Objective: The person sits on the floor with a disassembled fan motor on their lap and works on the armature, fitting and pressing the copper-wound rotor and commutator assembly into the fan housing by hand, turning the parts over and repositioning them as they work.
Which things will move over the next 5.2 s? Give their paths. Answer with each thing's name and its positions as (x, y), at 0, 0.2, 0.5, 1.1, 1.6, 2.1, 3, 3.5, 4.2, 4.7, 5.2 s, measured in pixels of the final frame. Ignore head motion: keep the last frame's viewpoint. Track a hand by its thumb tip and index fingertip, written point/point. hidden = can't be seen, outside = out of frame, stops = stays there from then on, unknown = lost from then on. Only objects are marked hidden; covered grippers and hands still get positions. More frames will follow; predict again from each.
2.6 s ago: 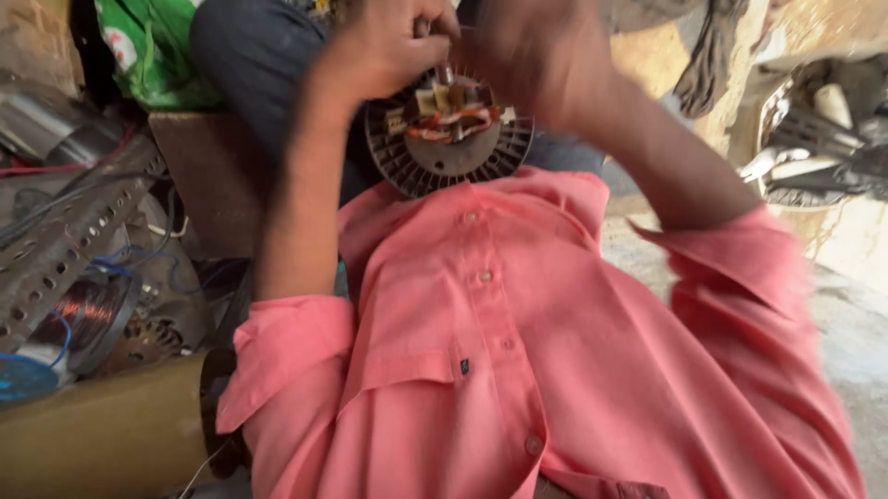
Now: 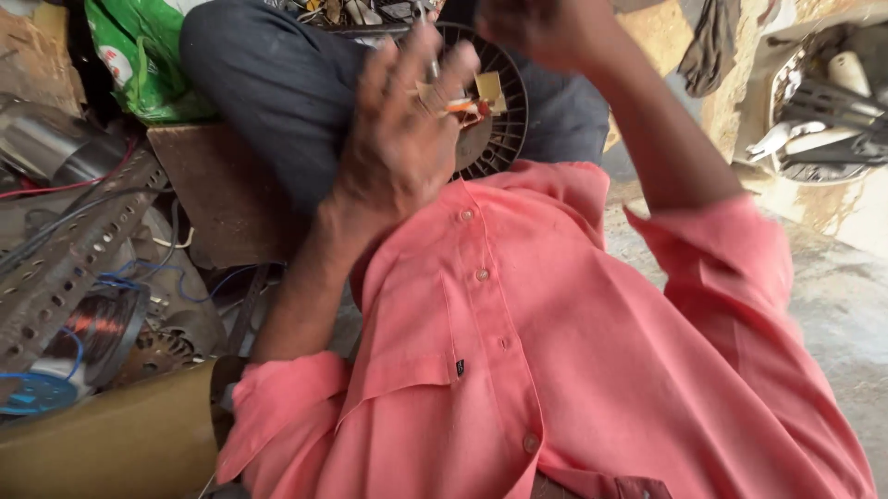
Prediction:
copper-wound fan motor on round vented housing: (455, 105) (445, 112) (443, 113) (433, 105) (463, 109) (453, 122) (438, 105) (438, 105) (438, 105) (447, 84) (447, 84)
left hand: (461, 125)/(450, 116) (461, 33)/(445, 30) (457, 58)/(456, 16) (434, 29)/(439, 11) (464, 94)/(465, 40) (454, 69)/(451, 65) outside unknown

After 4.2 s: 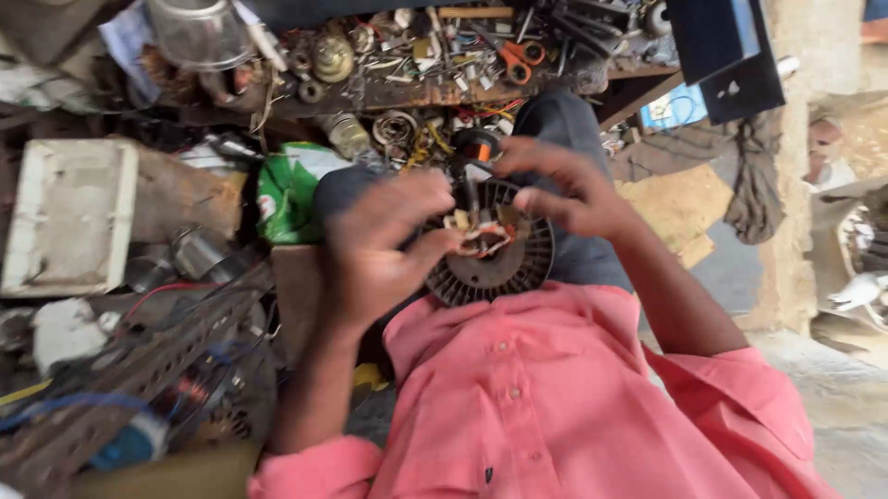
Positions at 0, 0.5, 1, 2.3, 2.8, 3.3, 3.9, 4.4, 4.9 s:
left hand: (448, 237)/(436, 206) (476, 238)/(476, 227) (485, 233)/(487, 226) (495, 199)/(490, 190) (488, 185)/(474, 181) (469, 203)/(470, 201) (467, 219)/(472, 212) (490, 242)/(488, 217) (491, 210)/(491, 204)
right hand: (518, 204)/(504, 178) (505, 187)/(502, 182) (554, 296)/(531, 278) (519, 242)/(520, 234) (511, 169)/(517, 164) (503, 140)/(511, 137) (504, 151)/(510, 146) (538, 214)/(533, 209) (537, 263)/(532, 257)

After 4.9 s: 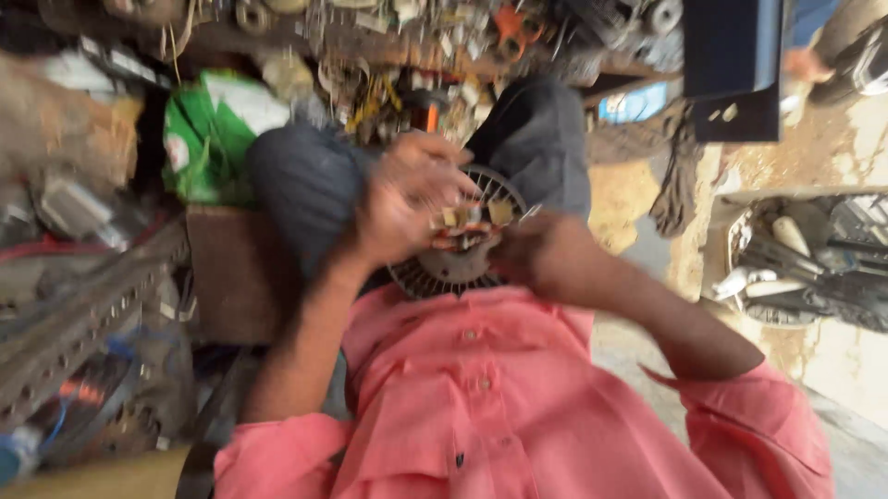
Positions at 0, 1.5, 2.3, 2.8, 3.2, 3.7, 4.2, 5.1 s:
copper-wound fan motor on round vented housing: (457, 231) (468, 232) (460, 235) (470, 233) (454, 236) (459, 235) (471, 247) (458, 241)
left hand: (480, 211)/(480, 204) (462, 222)/(455, 213) (470, 167)/(456, 161) (466, 244)/(473, 231) (463, 173)/(462, 165) (478, 174)/(458, 162) (451, 252)/(463, 238) (472, 211)/(469, 201)
right hand: (510, 263)/(507, 257) (492, 144)/(495, 139) (487, 132)/(500, 129) (509, 164)/(506, 162) (493, 257)/(503, 252) (490, 172)/(489, 164) (483, 220)/(481, 213) (455, 150)/(461, 145)

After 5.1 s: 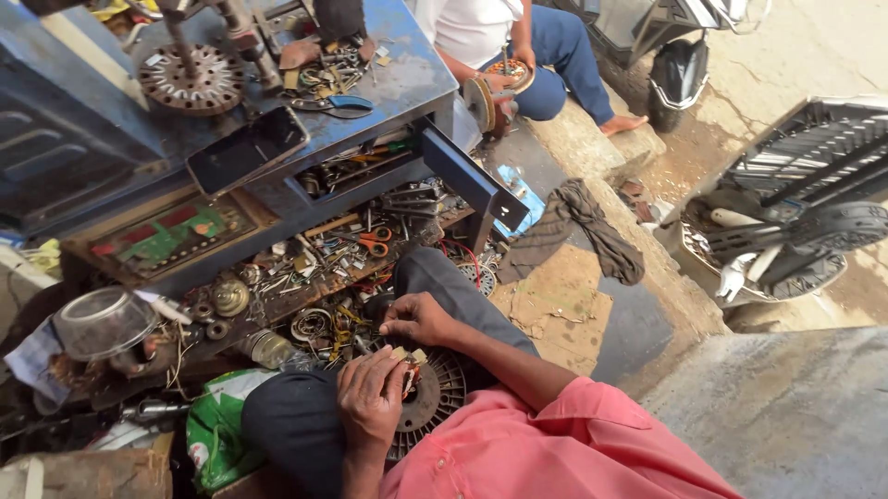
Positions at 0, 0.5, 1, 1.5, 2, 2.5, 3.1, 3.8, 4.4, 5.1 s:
copper-wound fan motor on round vented housing: (415, 392) (412, 388) (415, 390) (414, 400) (406, 397) (408, 402) (409, 385) (397, 390) (403, 388) (393, 389)
left hand: (403, 363)/(394, 358) (410, 362)/(403, 355) (412, 362)/(405, 352) (406, 370)/(400, 364) (377, 391)/(362, 377) (372, 393)/(366, 384) (391, 385)/(379, 370) (395, 347)/(390, 343) (390, 345)/(385, 340) (390, 357)/(391, 348)
right hand: (380, 330)/(385, 324) (378, 325)/(383, 319) (384, 325)/(390, 318) (380, 334)/(385, 327) (380, 335)/(384, 329) (394, 364)/(378, 358) (423, 358)/(414, 352) (415, 361)/(415, 359) (409, 336)/(406, 331) (431, 383)/(439, 373)

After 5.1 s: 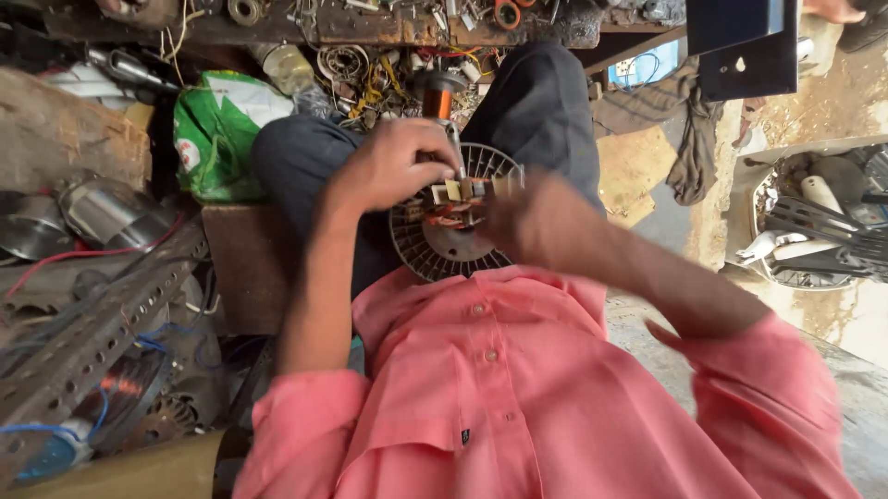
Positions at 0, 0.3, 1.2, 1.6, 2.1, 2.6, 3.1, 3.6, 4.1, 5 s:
copper-wound fan motor on round vented housing: (458, 212) (467, 210) (465, 211) (472, 204) (469, 206) (464, 210) (466, 212) (478, 209) stops
left hand: (472, 175)/(477, 165) (479, 225)/(473, 219) (467, 149)/(460, 144) (468, 215)/(468, 214) (475, 187)/(475, 176) (473, 160)/(477, 151) (471, 145)/(461, 134) (447, 184)/(448, 179) (478, 205)/(476, 187) (455, 170)/(450, 165)
right hand: (491, 220)/(506, 215) (506, 154)/(507, 143) (492, 150)/(497, 141) (495, 134)/(503, 126) (523, 209)/(519, 202) (511, 218)/(511, 213) (495, 112)/(509, 108) (492, 101)/(495, 95) (522, 187)/(519, 184) (495, 108)/(498, 100)

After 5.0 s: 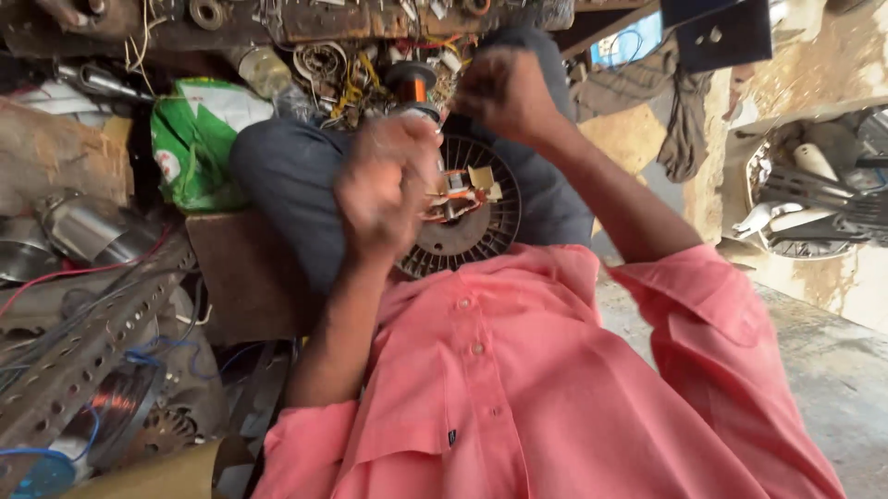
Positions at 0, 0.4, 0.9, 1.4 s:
left hand: (428, 164)/(423, 160) (447, 188)/(450, 176) (449, 154)/(444, 141) (448, 141)/(431, 134)
right hand: (467, 98)/(470, 90) (506, 216)/(488, 204) (492, 210)/(490, 201) (472, 98)/(468, 93)

